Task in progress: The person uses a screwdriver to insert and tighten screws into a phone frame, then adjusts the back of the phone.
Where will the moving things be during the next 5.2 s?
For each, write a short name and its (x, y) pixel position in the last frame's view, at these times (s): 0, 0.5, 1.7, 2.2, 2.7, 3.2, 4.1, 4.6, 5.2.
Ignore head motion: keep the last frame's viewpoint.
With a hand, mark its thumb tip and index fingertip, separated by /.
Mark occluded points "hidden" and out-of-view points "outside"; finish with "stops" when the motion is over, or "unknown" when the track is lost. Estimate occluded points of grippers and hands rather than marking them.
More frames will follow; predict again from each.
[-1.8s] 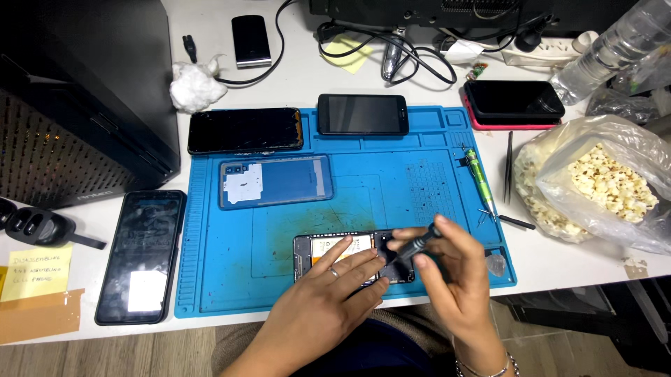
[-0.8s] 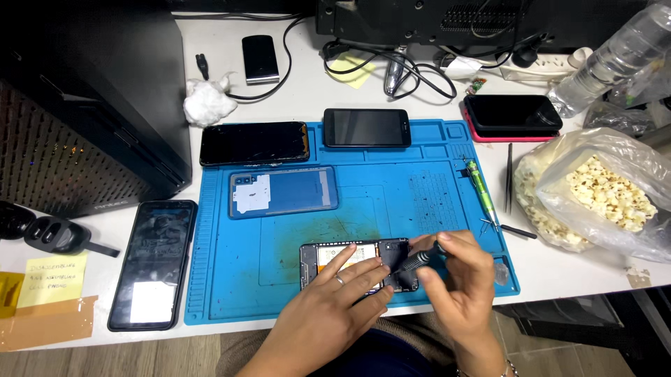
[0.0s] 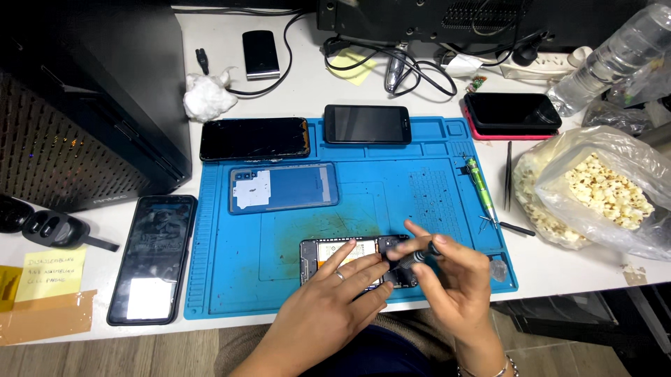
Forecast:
black precision screwdriver: (412, 259) (418, 257) (425, 247) (419, 261) (415, 250) (484, 245) (477, 245) stops
left hand: (386, 301)/(390, 286) (385, 303)/(390, 288) (388, 305)/(393, 288) (389, 305)/(392, 287) (387, 305)/(392, 288) (403, 315)/(409, 289) (370, 206)/(373, 204) (379, 191)/(374, 194) (415, 243)/(410, 243)
right hand: (416, 266)/(437, 244) (409, 270)/(437, 243) (414, 258)/(449, 222) (414, 269)/(434, 248) (410, 263)/(434, 232) (472, 252)/(518, 228) (466, 251)/(511, 223) stops

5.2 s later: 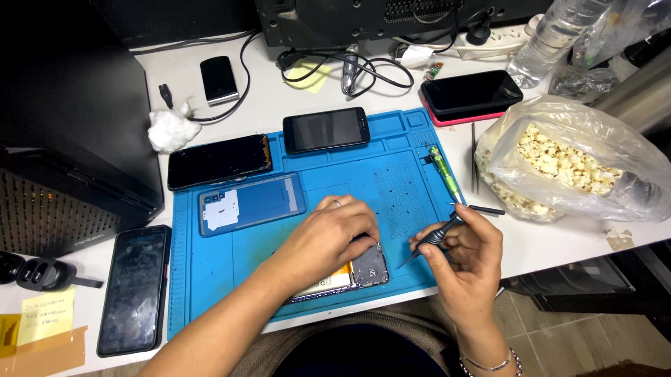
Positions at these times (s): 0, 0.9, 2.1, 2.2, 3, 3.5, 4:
black precision screwdriver: (434, 238) (433, 239) (411, 224) (409, 224) (397, 230) stops
left hand: (378, 242)/(374, 242) (383, 253)/(382, 252) (388, 302)/(380, 269) stops
right hand: (424, 246)/(458, 209) (423, 246)/(457, 209) (401, 233)/(431, 200) (400, 234)/(430, 200) (403, 237)/(416, 203) (397, 241)/(406, 214) (389, 243)/(407, 212)

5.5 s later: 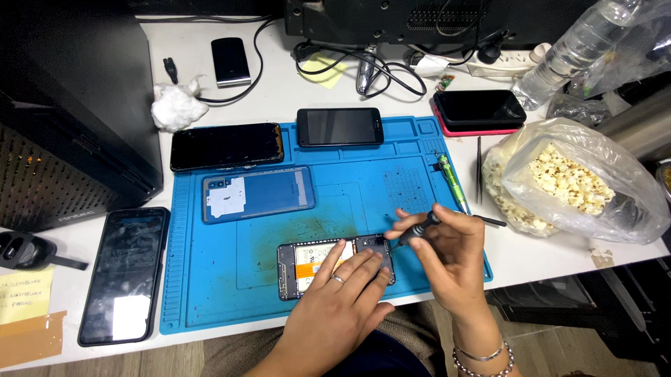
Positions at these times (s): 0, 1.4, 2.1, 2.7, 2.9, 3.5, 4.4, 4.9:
black precision screwdriver: (416, 230) (419, 230) (415, 232) (413, 233) (414, 230) (410, 236) (426, 259) (422, 264)
right hand: (415, 242)/(435, 214) (409, 242)/(439, 208) (418, 239)/(436, 209) (410, 244)/(429, 215) (406, 246)/(431, 214) (405, 249)/(423, 218) (417, 271)/(448, 240) (420, 276)/(442, 245)

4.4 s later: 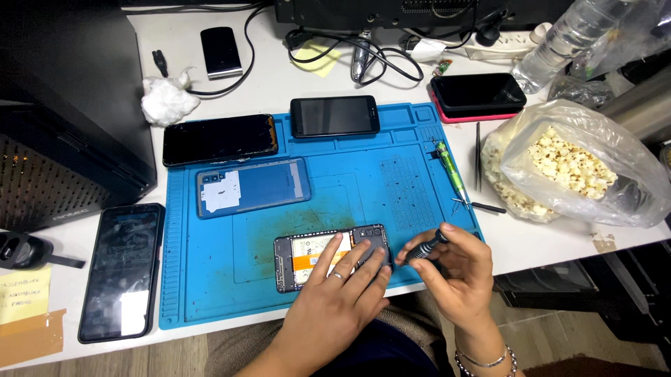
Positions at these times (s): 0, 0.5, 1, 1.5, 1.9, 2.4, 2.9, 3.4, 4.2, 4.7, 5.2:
black precision screwdriver: (423, 249) (418, 254) (417, 255) (421, 259) (423, 255) (423, 257) (423, 262) (420, 258) (422, 259) (447, 246) (448, 201)
right hand: (414, 261)/(444, 229) (416, 266)/(438, 235) (415, 270)/(438, 242) (409, 271)/(443, 243) (411, 270)/(445, 242) (417, 268)/(446, 240) (410, 275)/(445, 247) (408, 273)/(443, 246) (404, 273)/(443, 244) (425, 256)/(480, 227) (423, 211)/(476, 180)

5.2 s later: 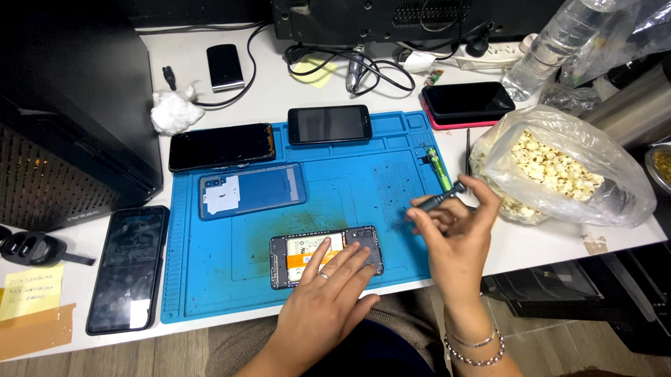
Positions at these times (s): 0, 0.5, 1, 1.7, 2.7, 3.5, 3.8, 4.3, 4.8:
black precision screwdriver: (433, 202) (428, 200) (439, 200) (433, 198) (447, 198) (457, 205) (460, 206) (406, 216) (389, 220)
left hand: (381, 296)/(374, 271) (381, 292)/(373, 267) (380, 291)/(374, 267) (378, 291)/(374, 268) (386, 240)/(392, 220) (356, 228)/(375, 222) (294, 245)/(296, 229) (208, 293)/(208, 278) (254, 264)/(257, 246)
right hand: (410, 212)/(458, 181) (412, 206)/(456, 180) (426, 205)/(470, 181) (418, 206)/(457, 184) (431, 206)/(479, 186) (443, 210)/(495, 187) (445, 210)/(497, 187) (402, 229)/(422, 190) (380, 229)/(385, 213)

